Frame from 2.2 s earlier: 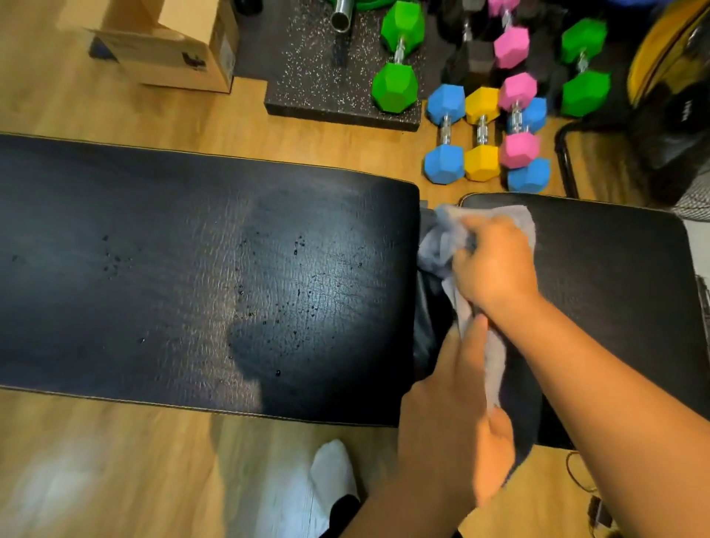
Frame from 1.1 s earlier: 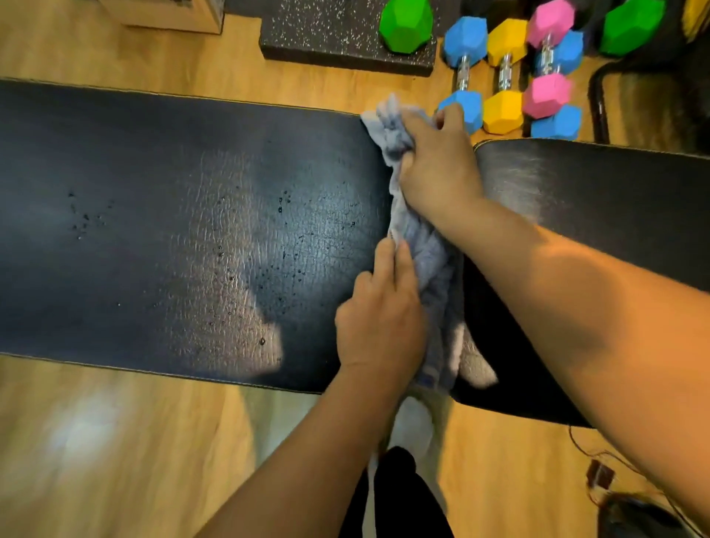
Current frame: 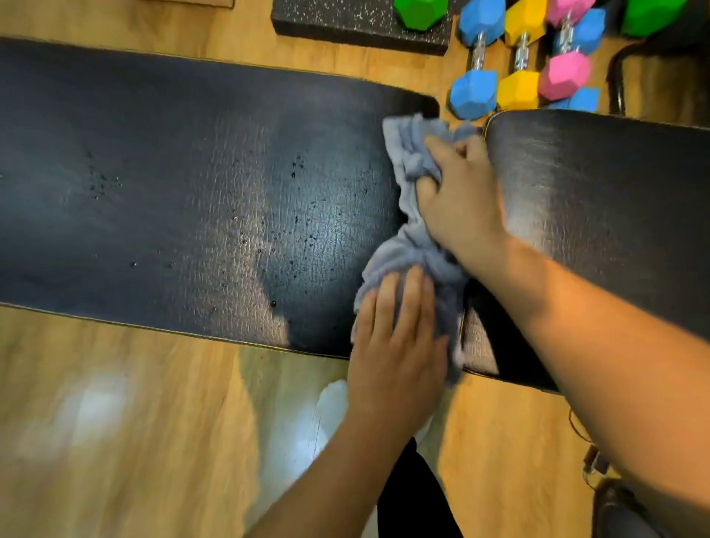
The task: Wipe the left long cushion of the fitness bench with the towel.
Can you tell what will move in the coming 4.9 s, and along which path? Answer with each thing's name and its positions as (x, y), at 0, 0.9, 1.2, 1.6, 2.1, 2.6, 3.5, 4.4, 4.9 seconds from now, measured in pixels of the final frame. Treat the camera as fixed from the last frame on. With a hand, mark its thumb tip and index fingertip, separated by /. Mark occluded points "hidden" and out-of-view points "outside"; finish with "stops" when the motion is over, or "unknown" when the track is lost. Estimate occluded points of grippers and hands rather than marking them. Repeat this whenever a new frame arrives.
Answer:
gray-blue towel: (424, 246) (407, 311) (425, 236) (396, 333) (407, 290) (355, 362) (287, 357) (264, 323) (311, 325)
left hand: (433, 331)/(416, 282) (397, 373)/(392, 319) (402, 247)/(391, 198) (389, 385)/(373, 333) (402, 347)/(381, 300) (301, 370)/(289, 314) (247, 376)/(241, 302) (250, 344)/(252, 279) (338, 347)/(337, 278)
right hand: (426, 176)/(420, 136) (411, 267)/(406, 219) (424, 137)/(422, 127) (394, 296)/(392, 246) (404, 234)/(399, 205) (394, 312)/(403, 285) (329, 351)/(342, 338) (269, 347)/(283, 305) (354, 344)/(359, 311)

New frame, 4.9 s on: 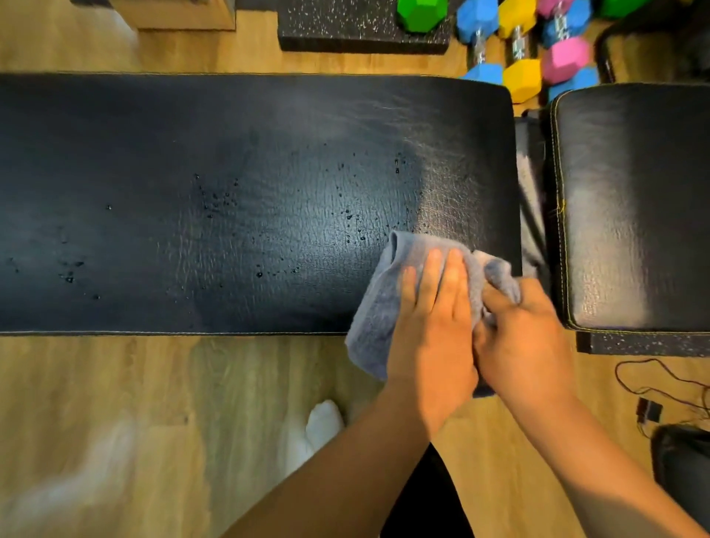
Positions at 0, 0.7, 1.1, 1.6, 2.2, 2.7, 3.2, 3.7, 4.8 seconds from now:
gray-blue towel: (430, 311) (457, 293) (378, 285) (435, 273) (462, 260) (425, 248) (431, 221) (462, 206) (485, 183)
left hand: (466, 325)/(456, 261) (509, 293)/(489, 230) (388, 295)/(357, 232) (437, 262)/(410, 196) (485, 233)/(476, 169) (427, 219)/(406, 152) (436, 194)/(399, 127) (492, 169)/(484, 101) (489, 157)/(481, 91)
right hand: (476, 321)/(472, 290) (513, 284)/(506, 253) (354, 229)/(351, 214) (444, 240)/(433, 200) (504, 220)/(488, 206) (431, 177)/(415, 157) (430, 155)/(414, 145) (517, 145)/(499, 141) (520, 113)/(514, 107)

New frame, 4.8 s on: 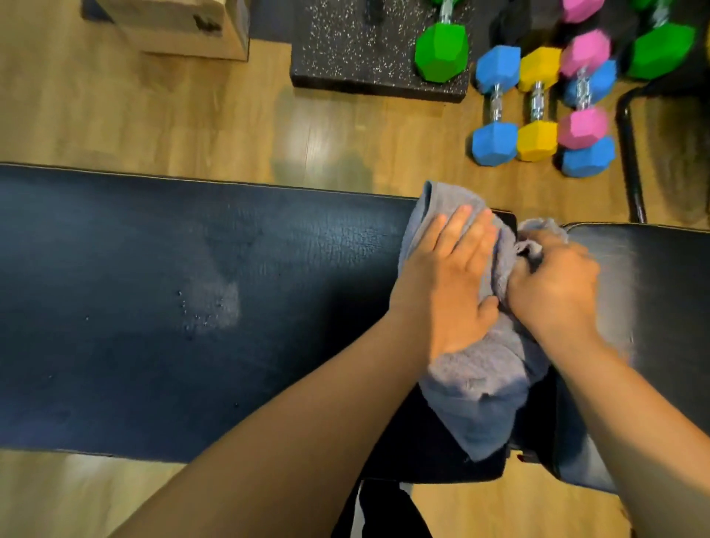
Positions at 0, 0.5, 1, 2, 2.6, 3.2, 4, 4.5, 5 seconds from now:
gray-blue towel: (479, 316) (375, 302) (361, 302) (439, 391) (449, 295) (438, 412) (333, 328) (303, 449) (328, 303)
left hand: (486, 294)/(484, 222) (366, 270)/(349, 208) (367, 279)/(338, 214) (442, 358)/(422, 292) (458, 257)/(448, 193) (438, 398)/(422, 334) (314, 270)/(308, 215) (290, 457)/(292, 395) (310, 260)/(304, 198)
right hand: (522, 254)/(519, 235) (358, 231)/(371, 168) (327, 226)/(338, 205) (444, 314)/(439, 283) (471, 195)/(466, 185) (445, 346)/(448, 328) (334, 240)/(340, 227) (300, 434)/(307, 384) (321, 211)/(328, 218)

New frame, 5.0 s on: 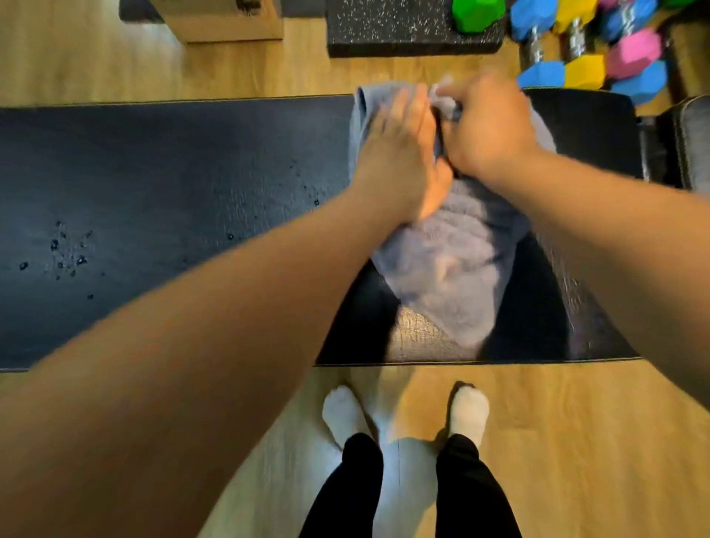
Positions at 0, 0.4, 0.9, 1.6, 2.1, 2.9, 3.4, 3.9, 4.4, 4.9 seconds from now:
gray-blue towel: (450, 209) (449, 278) (450, 233) (443, 214) (453, 254) (557, 191) (487, 194) (413, 207) (390, 329) (398, 275)
left hand: (436, 160)/(419, 104) (437, 243)/(424, 182) (438, 170)/(434, 114) (425, 168)/(403, 103) (447, 213)/(422, 144) (595, 143)/(585, 79) (462, 148)/(432, 85) (392, 173)/(348, 113) (387, 348)/(350, 288) (381, 223)/(345, 172)
right hand: (449, 104)/(449, 118) (449, 203)/(440, 176) (451, 124)/(437, 115) (431, 114)/(429, 117) (458, 167)/(448, 162) (621, 102)/(602, 104) (473, 106)/(457, 97) (383, 125)/(376, 112) (365, 292)/(362, 269) (377, 175)/(372, 166)

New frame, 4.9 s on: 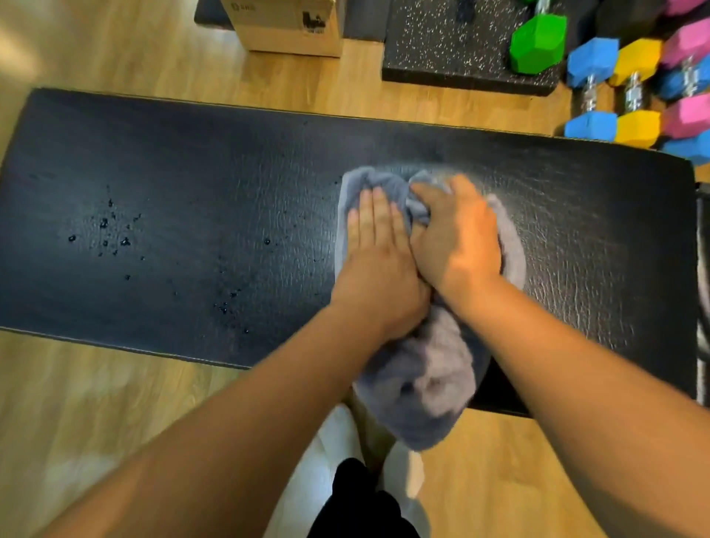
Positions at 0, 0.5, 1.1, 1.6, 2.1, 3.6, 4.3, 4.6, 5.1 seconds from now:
gray-blue towel: (426, 306) (430, 351) (429, 293) (429, 228) (427, 227) (361, 341) (293, 367) (309, 302) (312, 355)
left hand: (417, 253)/(389, 196) (422, 331)/(393, 275) (422, 232)/(401, 184) (422, 160)/(407, 110) (422, 164)/(405, 112) (332, 323)/(320, 276) (283, 327)/(277, 278) (298, 224)/(288, 172) (308, 321)/(298, 269)
right hand: (420, 204)/(416, 195) (423, 276)/(415, 245) (437, 198)/(432, 185) (436, 124)/(433, 109) (438, 120)/(434, 112) (351, 321)/(349, 282) (291, 315)/(295, 284) (310, 196)/(316, 189) (317, 303)/(319, 271)

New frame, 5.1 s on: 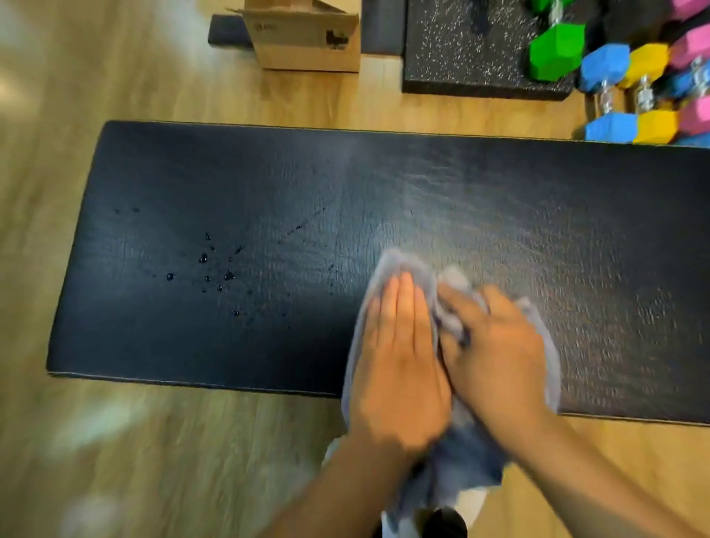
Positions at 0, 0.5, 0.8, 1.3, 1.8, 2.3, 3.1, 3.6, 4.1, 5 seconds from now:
gray-blue towel: (446, 377) (460, 218) (474, 311) (450, 234) (416, 293) (406, 270) (344, 311) (307, 403) (304, 219) (291, 325)
left hand: (431, 342)/(412, 290) (456, 159)/(431, 118) (463, 268)/(448, 220) (432, 175)/(417, 120) (397, 244)/(368, 197) (386, 203)/(363, 160) (325, 234)/(304, 189) (293, 379)/(281, 329) (296, 184)/(257, 131) (277, 286)/(251, 242)
right hand: (446, 323)/(437, 290) (472, 143)/(474, 152) (490, 242)/(483, 230) (456, 138)/(454, 148) (402, 212)/(397, 195) (401, 177)/(403, 175) (338, 201)/(340, 198) (291, 361)/(293, 337) (299, 144)/(300, 152) (279, 274)/(284, 247)

